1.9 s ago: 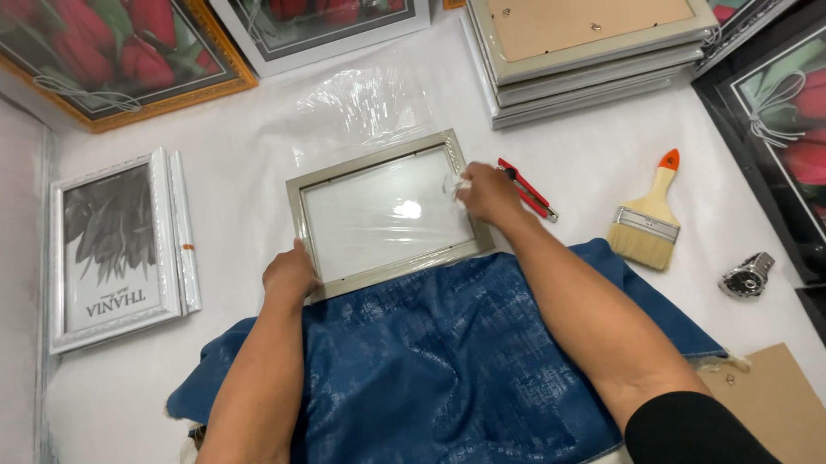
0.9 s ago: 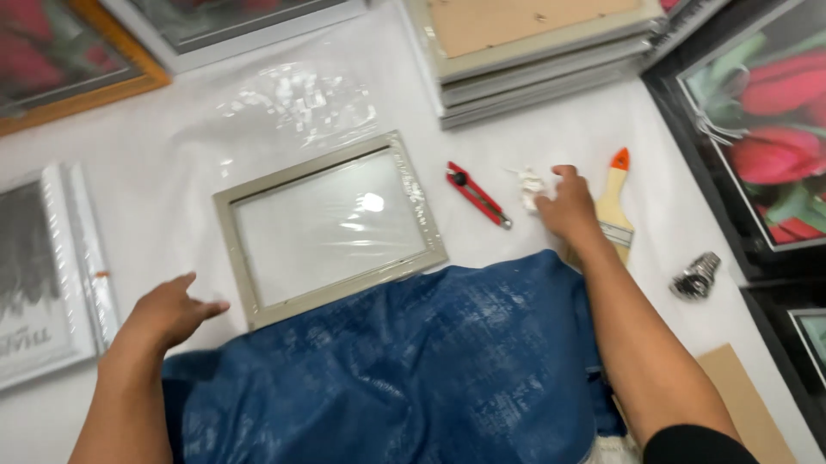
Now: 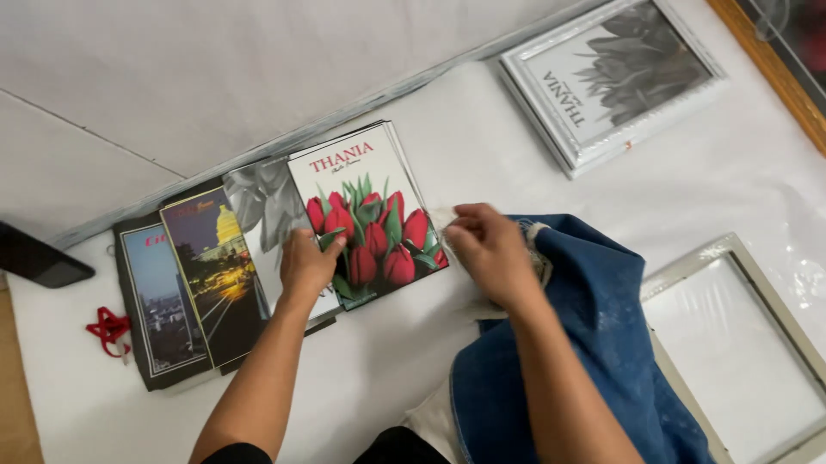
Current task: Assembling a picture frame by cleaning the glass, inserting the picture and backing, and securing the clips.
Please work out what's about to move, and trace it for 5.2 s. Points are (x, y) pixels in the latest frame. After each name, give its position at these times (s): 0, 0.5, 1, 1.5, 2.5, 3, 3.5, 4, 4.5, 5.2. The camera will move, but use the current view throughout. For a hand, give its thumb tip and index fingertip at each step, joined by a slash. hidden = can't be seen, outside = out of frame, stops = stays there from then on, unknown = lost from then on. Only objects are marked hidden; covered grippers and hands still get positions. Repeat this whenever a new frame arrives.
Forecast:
red tulip picture sheet: (368, 215) (355, 221) (340, 220) (350, 200) outside outside outside outside (753, 374) (723, 369)
left hand: (341, 240)/(311, 235) (328, 261)/(311, 260) (317, 269)/(308, 271) (347, 238)/(335, 228) (732, 266)/(722, 247) (824, 308)/(804, 302) outside outside (693, 288)/(696, 286) (677, 287)/(674, 279)
right hand: (447, 231)/(453, 211) (423, 256)/(432, 242) (419, 262)/(430, 269) (442, 236)/(451, 212) outside outside outside outside outside outside

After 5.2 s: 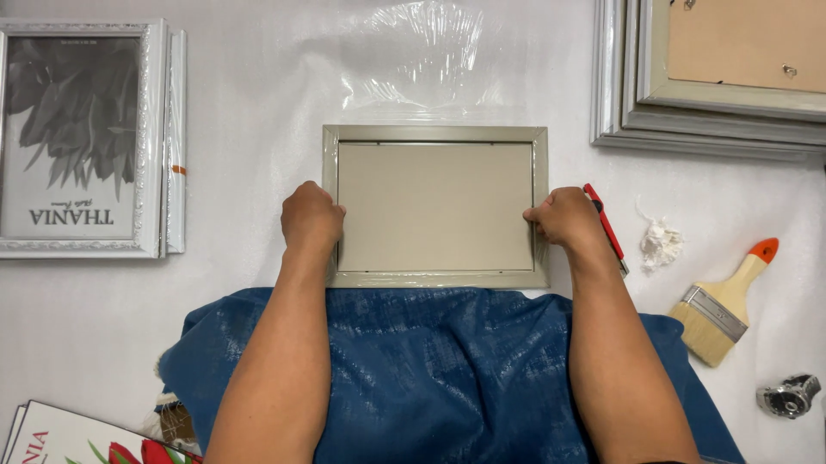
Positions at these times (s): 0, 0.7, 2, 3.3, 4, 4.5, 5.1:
red tulip picture sheet: (435, 206) (439, 207) (447, 190) stops
clear plastic film: (423, 58) (423, 58) (427, 47) (449, 205) (439, 197) (441, 201) (441, 207)
left hand: (334, 211)/(327, 208) (340, 214)/(319, 196) (364, 19)/(362, 24) (355, 244)/(364, 243) (414, 136)/(398, 101) (423, 174)/(390, 136) (403, 265)/(396, 197)
right hand: (534, 215)/(539, 223) (537, 218)/(555, 208) (500, 36)/(503, 33) (540, 258)/(536, 260) (479, 141)/(494, 108) (460, 180)/(495, 138) (484, 275)/(486, 216)

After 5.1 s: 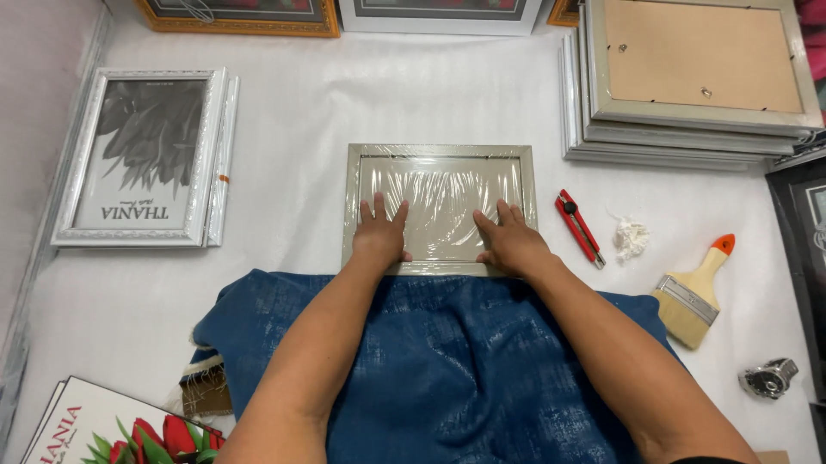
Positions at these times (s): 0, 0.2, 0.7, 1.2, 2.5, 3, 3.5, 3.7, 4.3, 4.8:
silver-white picture frame: (439, 210) (439, 210) (439, 210) (445, 203) (511, 237) stops
clear plastic film: (439, 209) (440, 211) (442, 205) (446, 204) (487, 216) stops
brown backing board: hidden hidden hidden hidden outside outside outside outside outside (743, 337)
left hand: (408, 260)/(403, 203) (402, 249)/(402, 224) (388, 255)/(387, 258) (374, 248)/(343, 242) (618, 302)/(612, 283) outside/(727, 462) (765, 449)/(748, 441) (795, 459)/(783, 462) (797, 443)/(793, 419) (578, 284)/(574, 294)
right hand: (476, 260)/(476, 213) (487, 264)/(482, 236) (498, 269)/(499, 258) (514, 257)/(547, 249) (728, 390)/(737, 380) outside outside outside outside (822, 400)/(818, 381)

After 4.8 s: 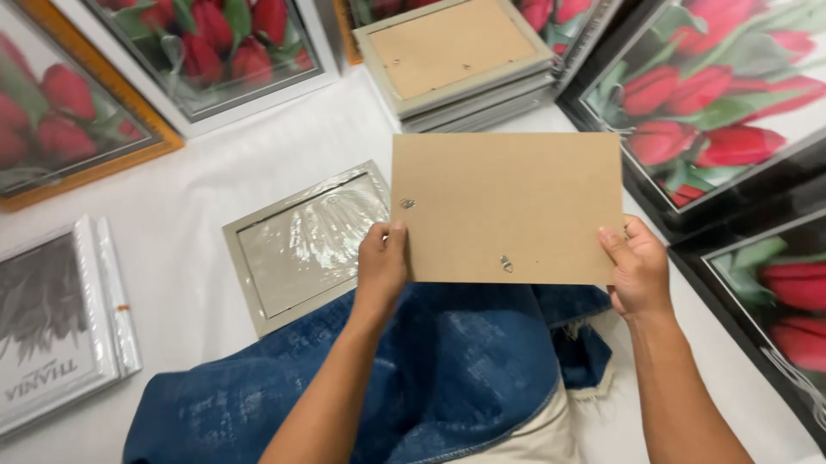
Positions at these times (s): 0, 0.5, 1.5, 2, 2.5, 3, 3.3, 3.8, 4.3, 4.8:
brown backing board: (507, 208) (269, 211) (268, 214) (288, 217) (281, 214) (253, 222) (274, 214) (266, 187) (284, 218) (299, 252)
left hand: (398, 226)/(407, 237) (196, 242)/(202, 239) (205, 238)/(222, 253) (210, 229)/(240, 245) (208, 233)/(226, 244) (124, 252)/(170, 265) (191, 252)/(189, 218) (142, 243)/(184, 213) (230, 277)/(224, 271) (237, 309)/(237, 309)
right hand: (606, 233)/(601, 221) (374, 207)/(373, 185) (349, 199)/(358, 194) (236, 253)/(215, 232) (364, 189)/(366, 182) (353, 202)/(356, 188) (370, 182)/(365, 168) (354, 175)/(360, 172) (366, 213)/(369, 197) (379, 244)/(387, 225)

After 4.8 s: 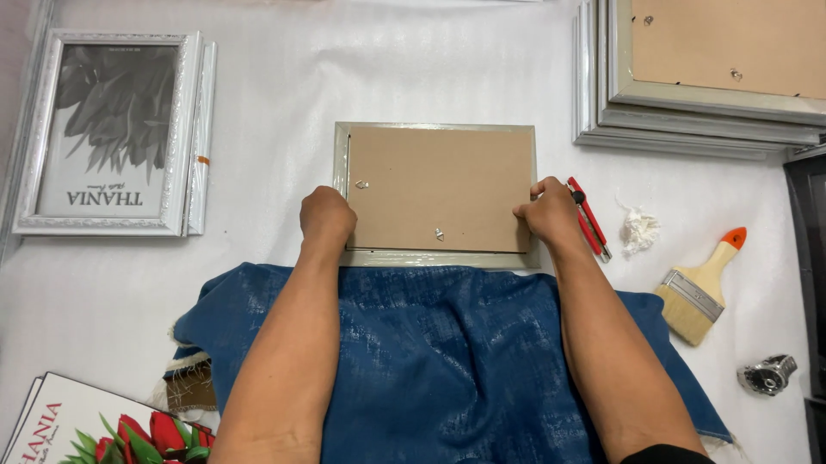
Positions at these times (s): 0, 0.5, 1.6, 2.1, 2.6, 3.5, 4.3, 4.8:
left hand: (340, 217)/(338, 215) (339, 225)/(338, 218) (335, 221)/(333, 216) (351, 217)/(323, 211) (352, 225)/(338, 185) (405, 158)/(388, 131) (405, 163)/(388, 141) (346, 191)/(345, 183)
right hand: (516, 214)/(533, 197) (518, 215)/(526, 201) (524, 206)/(528, 204) (520, 215)/(540, 206) (508, 223)/(536, 182) (479, 158)/(492, 137) (477, 160)/(486, 141) (530, 188)/(549, 188)

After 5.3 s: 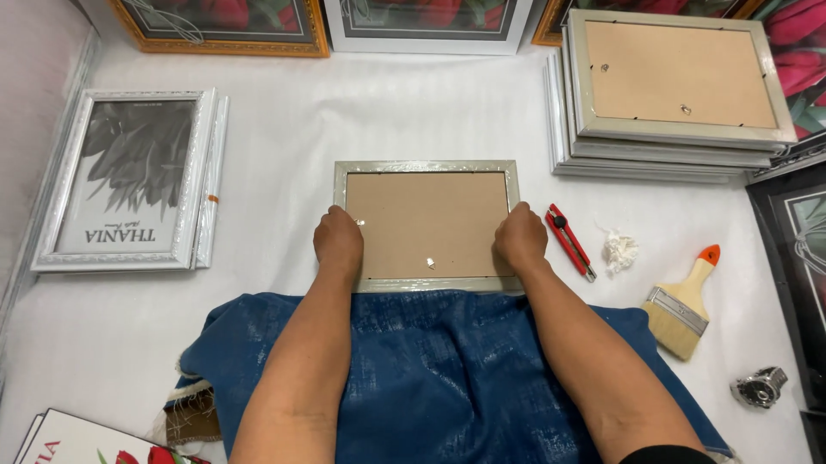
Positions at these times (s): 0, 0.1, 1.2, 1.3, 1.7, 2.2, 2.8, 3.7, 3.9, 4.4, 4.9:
silver-white picture frame: (429, 226) (429, 226) (429, 226) (429, 226) (429, 226) (429, 226) (431, 224) (349, 159) (281, 164) (391, 193) (476, 213)
red tulip picture sheet: hidden hidden hidden hidden hidden hidden hidden hidden (283, 174) (391, 194) (478, 213)
left hand: (343, 226)/(342, 225) (345, 231)/(342, 225) (367, 261)/(369, 266) (368, 261)/(369, 266) (370, 275)/(369, 268) (420, 263)/(416, 229) (464, 253)/(447, 218) (357, 91)/(337, 124) (246, 121)/(259, 132) (253, 177)/(265, 169) (357, 187)/(374, 194)
right hand: (508, 228)/(514, 224) (509, 228)/(515, 221) (488, 275)/(485, 277) (489, 275)/(485, 277) (486, 274)/(486, 276) (445, 271)/(441, 241) (501, 248)/(531, 235) (317, 203)/(342, 152) (263, 233)/(268, 188) (535, 195)/(504, 192) (596, 213)/(576, 211)

